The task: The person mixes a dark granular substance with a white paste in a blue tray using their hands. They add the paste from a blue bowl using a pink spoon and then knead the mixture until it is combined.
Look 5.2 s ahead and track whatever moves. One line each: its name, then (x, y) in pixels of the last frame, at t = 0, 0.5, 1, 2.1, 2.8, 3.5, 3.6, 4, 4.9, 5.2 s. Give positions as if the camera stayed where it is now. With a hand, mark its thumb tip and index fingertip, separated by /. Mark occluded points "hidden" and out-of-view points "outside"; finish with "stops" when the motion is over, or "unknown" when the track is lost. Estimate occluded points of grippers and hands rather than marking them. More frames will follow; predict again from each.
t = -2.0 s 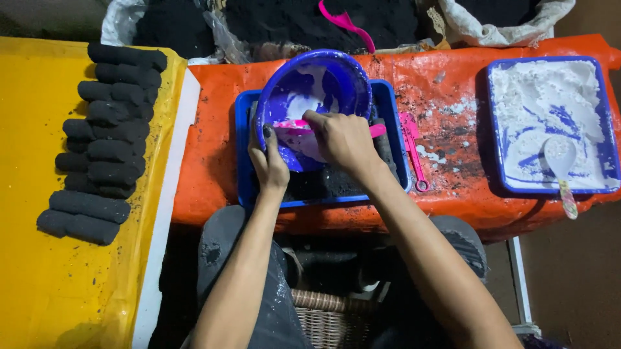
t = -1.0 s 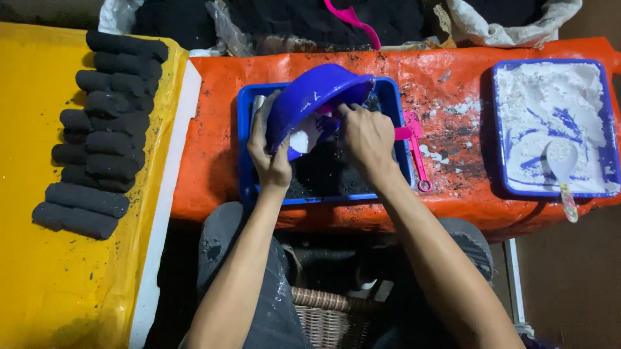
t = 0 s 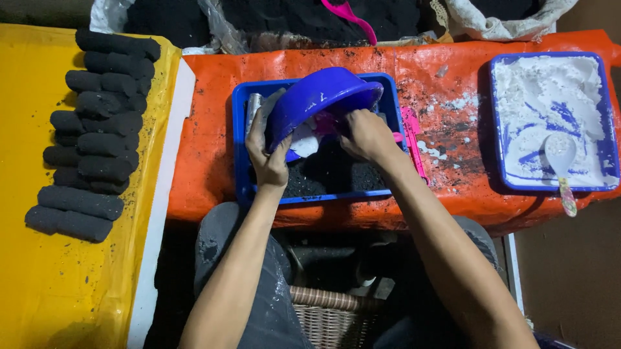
blue plastic bowl: (321, 107) (326, 109) (326, 107) (306, 92) (321, 105) (330, 106) (330, 106) (329, 107) (326, 101) (293, 86)
pink plastic spoon: (337, 125) (337, 126) (329, 125) (326, 131) (346, 126) (347, 124) (346, 125) (338, 129) (337, 135) (343, 144)
left hand: (297, 122)/(278, 95) (296, 130)/(284, 95) (293, 124)/(277, 95) (266, 105)/(248, 86) (285, 135)/(281, 96) (293, 130)/(293, 97) (293, 131)/(293, 96) (291, 132)/(291, 97) (279, 115)/(280, 94) (246, 94)/(250, 90)
right hand: (341, 139)/(350, 133) (337, 139)/(348, 137) (337, 141)/(344, 137) (336, 134)/(316, 122) (352, 122)/(358, 134) (354, 121)/(361, 133) (355, 122)/(361, 135) (352, 124)/(358, 138) (341, 141)/(353, 140) (351, 147)/(356, 144)

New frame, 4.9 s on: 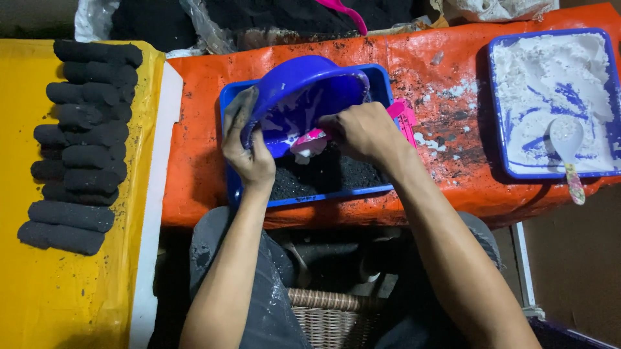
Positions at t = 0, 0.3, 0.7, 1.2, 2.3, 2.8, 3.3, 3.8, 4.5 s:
blue plastic bowl: (306, 101) (269, 87) (257, 84) (255, 86) (260, 88) (289, 95) (296, 95) (299, 98) (295, 100)
pink plastic spoon: (325, 134) (332, 142) (345, 116) (353, 112) (355, 115) (341, 86) (298, 121) (329, 79) (319, 113)
left hand: (257, 118)/(257, 96) (219, 99)/(224, 94) (210, 104)/(216, 102) (209, 101)/(216, 97) (217, 105)/(216, 96) (237, 106)/(239, 86) (250, 107)/(244, 88) (261, 124)/(249, 96) (262, 125)/(257, 96)
right hand: (329, 140)/(341, 138) (340, 145)/(345, 141) (353, 126)/(342, 106) (343, 121)/(351, 104) (333, 120)/(355, 117) (345, 101)/(339, 67) (310, 129)/(295, 113) (337, 84)/(334, 55) (329, 121)/(319, 110)

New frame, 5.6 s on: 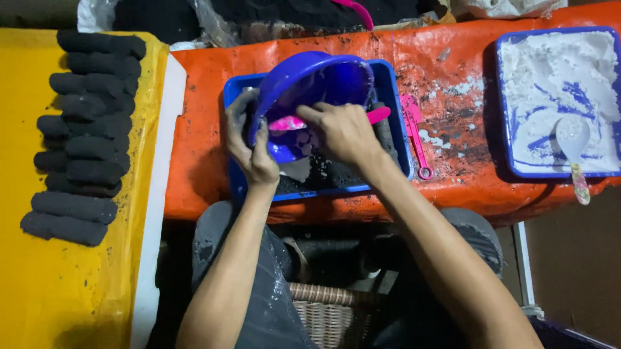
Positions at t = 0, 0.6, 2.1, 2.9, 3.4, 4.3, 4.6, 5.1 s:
blue plastic bowl: (310, 101) (315, 96) (297, 88) (305, 86) (316, 92) (276, 88) (262, 86) (265, 88)
pink plastic spoon: (307, 121) (330, 115) (325, 133) (333, 117) (324, 130) (346, 125) (352, 125) (356, 124)
left hand: (262, 117)/(254, 93) (265, 122)/(268, 89) (256, 109)/(256, 88) (261, 107)/(264, 88) (267, 108)/(270, 89) (230, 102)/(224, 86) (214, 101)/(209, 87) (219, 102)/(211, 89)
right hand: (314, 123)/(299, 115) (337, 127)/(335, 119) (322, 145)/(316, 120) (336, 132)/(328, 107) (326, 138)/(314, 118) (341, 135)/(340, 115) (335, 134)/(345, 118) (343, 137)/(345, 117)

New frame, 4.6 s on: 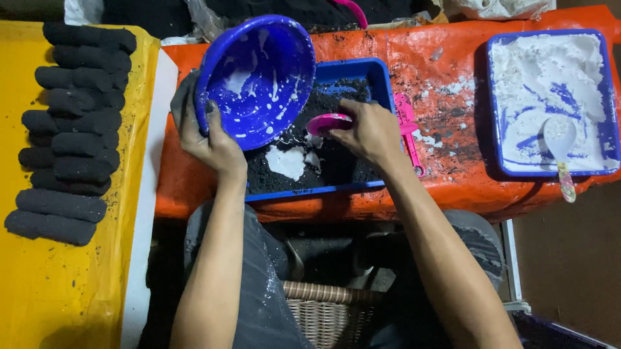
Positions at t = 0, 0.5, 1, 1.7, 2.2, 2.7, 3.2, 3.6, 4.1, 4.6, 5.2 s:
blue plastic bowl: (255, 82) (258, 85) (262, 86) (269, 91) (270, 91) (268, 90) (263, 90) (263, 91) (263, 91) (293, 103) (287, 94)
pink plastic spoon: (345, 123) (349, 122) (343, 127) (347, 128) (346, 115) (346, 119) (343, 125) (345, 124) (351, 121) (331, 107) (303, 141)
left hand: (206, 98)/(201, 83) (211, 99)/(203, 85) (215, 97)/(205, 82) (225, 100)/(216, 83) (226, 98)/(217, 82) (224, 102)/(210, 85) (223, 101)/(209, 83) (221, 101)/(206, 83) (222, 100)/(209, 82) (251, 107)/(251, 90) (246, 109)/(243, 89)
right hand: (328, 132)/(338, 116) (336, 135)/(339, 115) (334, 129)/(337, 104) (325, 130)/(352, 134) (340, 114)/(335, 101) (330, 111)/(340, 120) (339, 124)/(338, 107) (328, 127)/(335, 116) (348, 131)/(347, 109) (341, 115)/(332, 94) (306, 150)/(301, 134)

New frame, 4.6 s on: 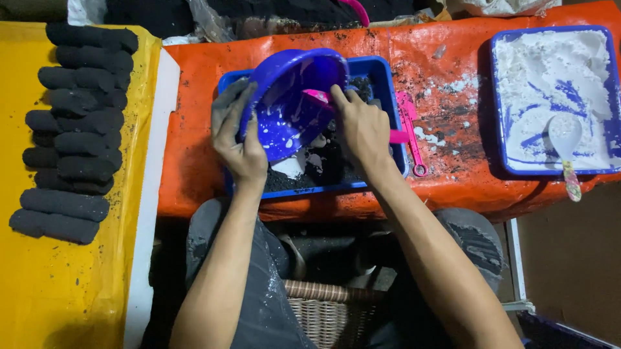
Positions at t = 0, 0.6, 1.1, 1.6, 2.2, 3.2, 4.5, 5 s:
blue plastic bowl: (294, 101) (289, 92) (301, 97) (280, 91) (300, 101) (287, 90) (281, 85) (254, 83)
pink plastic spoon: (333, 106) (304, 140) (297, 132) (334, 113) (322, 111) (300, 139) (305, 121) (345, 106)
left hand: (253, 105)/(253, 88) (247, 107)/(244, 87) (256, 103)/(251, 87) (235, 103)/(230, 88) (262, 108)/(261, 90) (245, 104)/(235, 89) (233, 99)/(226, 85) (208, 99)/(197, 83)
right hand: (344, 113)/(334, 92) (308, 149)/(303, 132) (300, 136)/(289, 121) (338, 122)/(333, 102) (328, 117)/(322, 102) (310, 147)/(291, 121) (303, 135)/(293, 127) (347, 114)/(333, 105)

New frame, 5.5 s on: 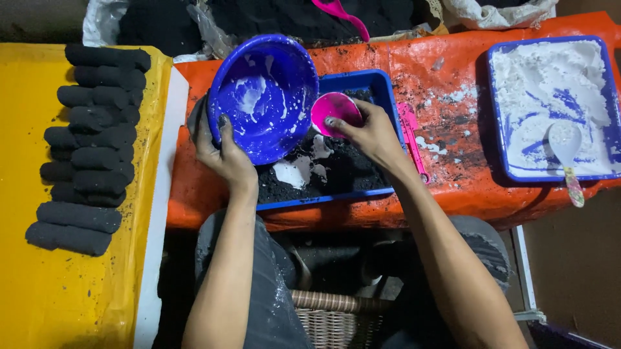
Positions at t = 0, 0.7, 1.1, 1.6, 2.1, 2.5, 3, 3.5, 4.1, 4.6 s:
blue plastic bowl: (263, 99) (259, 97) (258, 98) (291, 108) (281, 105) (318, 85) (452, 72) (456, 80) stops
pink plastic spoon: (348, 121) (354, 118) (367, 123) (340, 118) (307, 119) (338, 110) (458, 94) (466, 104) (462, 99) (462, 99)
left hand: (222, 115)/(212, 101) (220, 114)/(213, 102) (220, 112)/(206, 100) (256, 115)/(233, 102) (245, 127)/(238, 116) (265, 117)/(247, 103) (297, 182)/(286, 152) (297, 173)/(275, 148) (303, 144)/(299, 127) (306, 140)/(297, 125)
right hand: (328, 125)/(333, 114) (325, 127)/(340, 111) (360, 132)/(363, 111) (341, 126)/(334, 92) (374, 87)/(388, 63) (363, 113)/(364, 97) (478, 102)/(478, 95) (493, 93)/(506, 96) (311, 152)/(315, 123) (315, 140)/(316, 121)

